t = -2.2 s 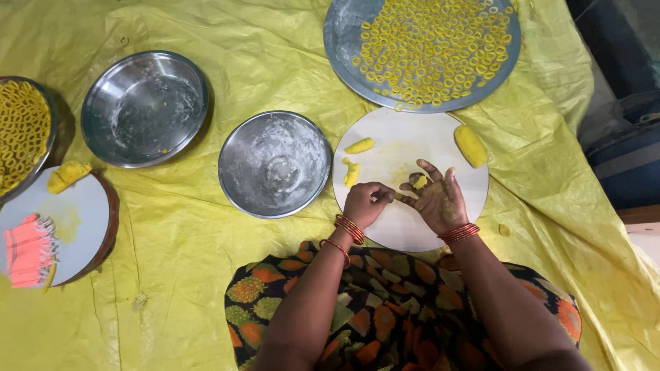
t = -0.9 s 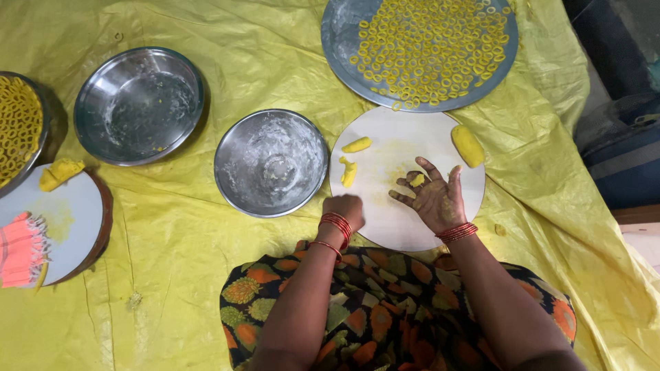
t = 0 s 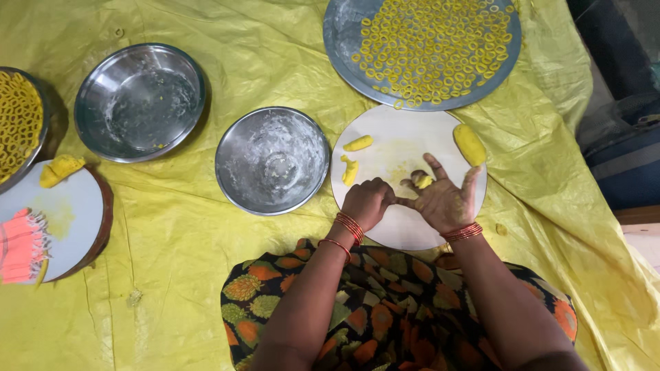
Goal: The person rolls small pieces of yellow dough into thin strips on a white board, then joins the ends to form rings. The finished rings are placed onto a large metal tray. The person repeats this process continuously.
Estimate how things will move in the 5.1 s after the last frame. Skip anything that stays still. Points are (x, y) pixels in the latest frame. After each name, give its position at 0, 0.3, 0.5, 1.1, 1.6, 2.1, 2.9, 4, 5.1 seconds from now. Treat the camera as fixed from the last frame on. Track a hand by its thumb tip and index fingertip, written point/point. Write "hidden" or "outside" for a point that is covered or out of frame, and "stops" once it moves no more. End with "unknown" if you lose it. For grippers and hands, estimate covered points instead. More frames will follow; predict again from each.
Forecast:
small yellow dough piece: (424, 181) (434, 175) (435, 174) (419, 186) (422, 184) (430, 177) (417, 188) (416, 189) (405, 190)
left hand: (392, 201)/(390, 202) (393, 196)/(387, 193) (393, 191)/(387, 188) (394, 199)/(392, 199) (391, 202)/(393, 201) (391, 192)/(386, 188) (392, 194)/(386, 192) (392, 197)/(391, 199) (413, 209)/(410, 203)
right hand: (482, 167)/(423, 156) (493, 164)/(436, 151) (492, 164)/(437, 150) (475, 173)/(418, 160) (479, 171)/(424, 158) (488, 165)/(434, 150) (477, 165)/(426, 154) (475, 165)/(423, 155) (462, 172)/(420, 160)

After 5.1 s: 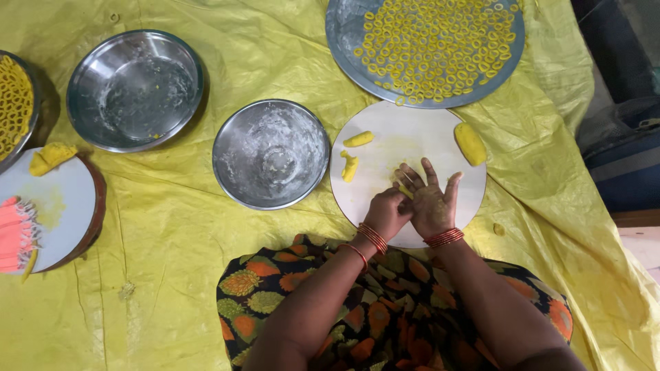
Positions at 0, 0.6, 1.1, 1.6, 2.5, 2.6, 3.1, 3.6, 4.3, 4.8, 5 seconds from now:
small yellow dough piece: (404, 190) (417, 179) (419, 177) (409, 181) (408, 187) (409, 188) (426, 176) (422, 178) (389, 192) hidden hidden
left hand: (412, 209)/(409, 203) (390, 205)/(390, 206) (345, 205)/(345, 212) (410, 203)/(409, 196) (401, 210)/(410, 200) (402, 212)/(409, 200) (348, 215)/(347, 217) (361, 231)/(357, 229) (434, 214)/(434, 205) (422, 210)/(420, 208) (417, 194)/(420, 194)
right hand: (463, 173)/(420, 160) (481, 171)/(435, 154) (484, 169)/(436, 151) (475, 172)/(428, 152) (473, 178)/(424, 158) (472, 178)/(425, 159) (490, 170)/(445, 154) (489, 173)/(443, 153) (458, 180)/(406, 160) (441, 184)/(386, 173) (443, 182)/(394, 173)

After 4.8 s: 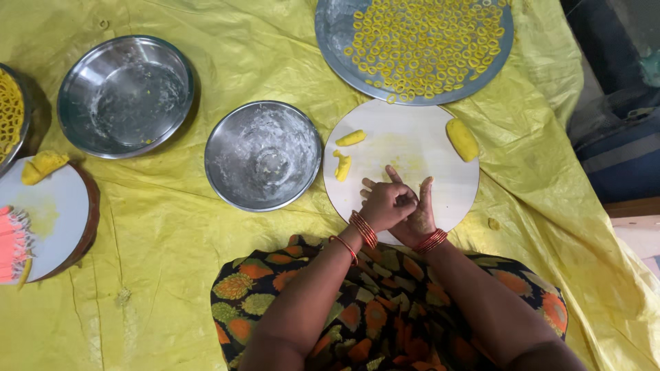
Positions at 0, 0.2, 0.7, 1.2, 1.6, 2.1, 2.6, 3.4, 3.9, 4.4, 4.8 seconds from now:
small yellow dough piece: hidden hidden hidden hidden hidden (398, 180) (390, 185) (380, 189) (411, 170) (430, 175) hidden
left hand: (416, 204)/(415, 203) (411, 189)/(415, 189) (408, 189)/(410, 187) (400, 184)/(399, 181) (402, 184)/(402, 182) (422, 201)/(419, 200) (426, 204)/(426, 198) (419, 204)/(410, 203) (369, 229)/(367, 230) (375, 237)/(368, 228) (371, 225)/(368, 219)
right hand: (434, 178)/(380, 169) (436, 176)/(388, 169) (423, 183)/(376, 182) (403, 180)/(384, 180) (406, 183)/(381, 173) (462, 167)/(413, 149) (453, 172)/(405, 154) (438, 170)/(394, 157) (437, 164)/(426, 142) (437, 159)/(425, 167) (428, 164)/(421, 191)

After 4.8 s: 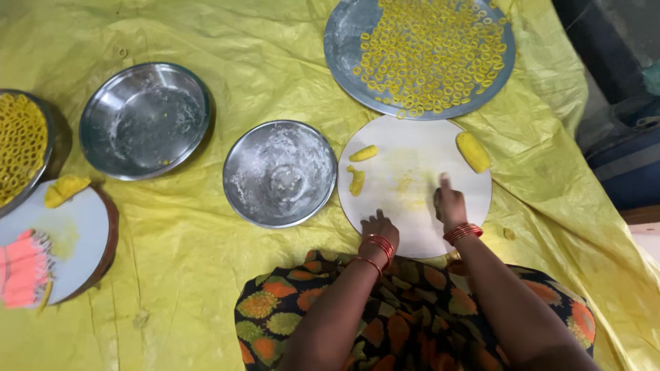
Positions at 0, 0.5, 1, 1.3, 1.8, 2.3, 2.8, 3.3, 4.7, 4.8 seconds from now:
left hand: (388, 237)/(384, 231) (394, 232)/(385, 225) (397, 239)/(392, 231) (398, 243)/(394, 230) (397, 238)/(392, 231) (397, 236)/(394, 231) (397, 234)/(394, 228) (394, 229)/(391, 224) stops
right hand: (443, 174)/(437, 201) (397, 198)/(405, 172) (380, 155)/(404, 126) (396, 201)/(406, 166) (378, 156)/(399, 127) (405, 220)/(409, 194) (392, 185)/(406, 153) (395, 195)/(406, 162) (401, 209)/(407, 181) (409, 209)/(414, 191)

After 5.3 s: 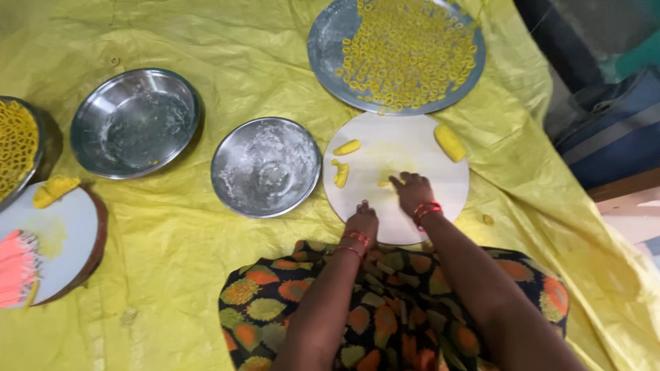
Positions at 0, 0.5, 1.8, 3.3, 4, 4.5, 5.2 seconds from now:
small yellow dough piece: (389, 183) (383, 199) (373, 205) (377, 205) (392, 204) (386, 203) (379, 201)
short thin yellow dough strip: hidden hidden (448, 200) (453, 179) stops
left hand: (371, 227)/(370, 208) (379, 208)/(377, 191) (382, 207)/(372, 203) (376, 204)/(378, 198) (345, 183)/(333, 170) (314, 173)/(305, 165) (320, 165)/(313, 157)
right hand: (400, 192)/(392, 179) (391, 200)/(392, 195) (437, 187)/(450, 184) (383, 211)/(383, 191) (392, 206)/(390, 197) (378, 195)/(374, 192) (353, 181)/(370, 154)

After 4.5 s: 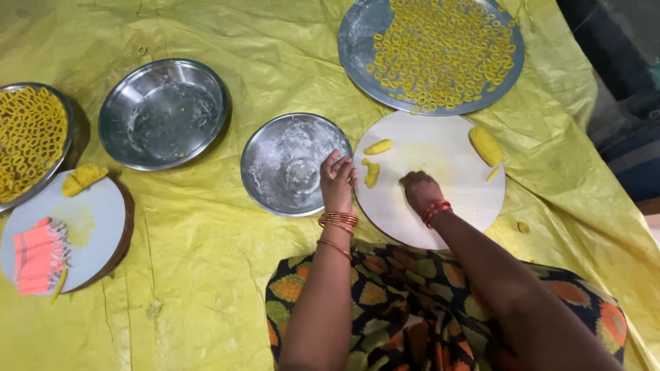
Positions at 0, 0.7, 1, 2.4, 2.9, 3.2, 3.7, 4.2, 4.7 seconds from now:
small yellow dough piece: (418, 195) (410, 193) (407, 193) (406, 195) (397, 184) (393, 178) (407, 198) (403, 178) (404, 195)
left hand: (349, 162)/(338, 153) (356, 154)/(346, 145) (362, 154)/(351, 146) (369, 159)/(358, 150) stops
right hand: (407, 187)/(402, 183) (381, 171)/(399, 143) (392, 228)/(398, 197) (402, 237)/(410, 202) (386, 210)/(399, 178) (381, 193)/(397, 160) (403, 243)/(410, 208) (397, 191)/(412, 159) (409, 230)/(417, 196)

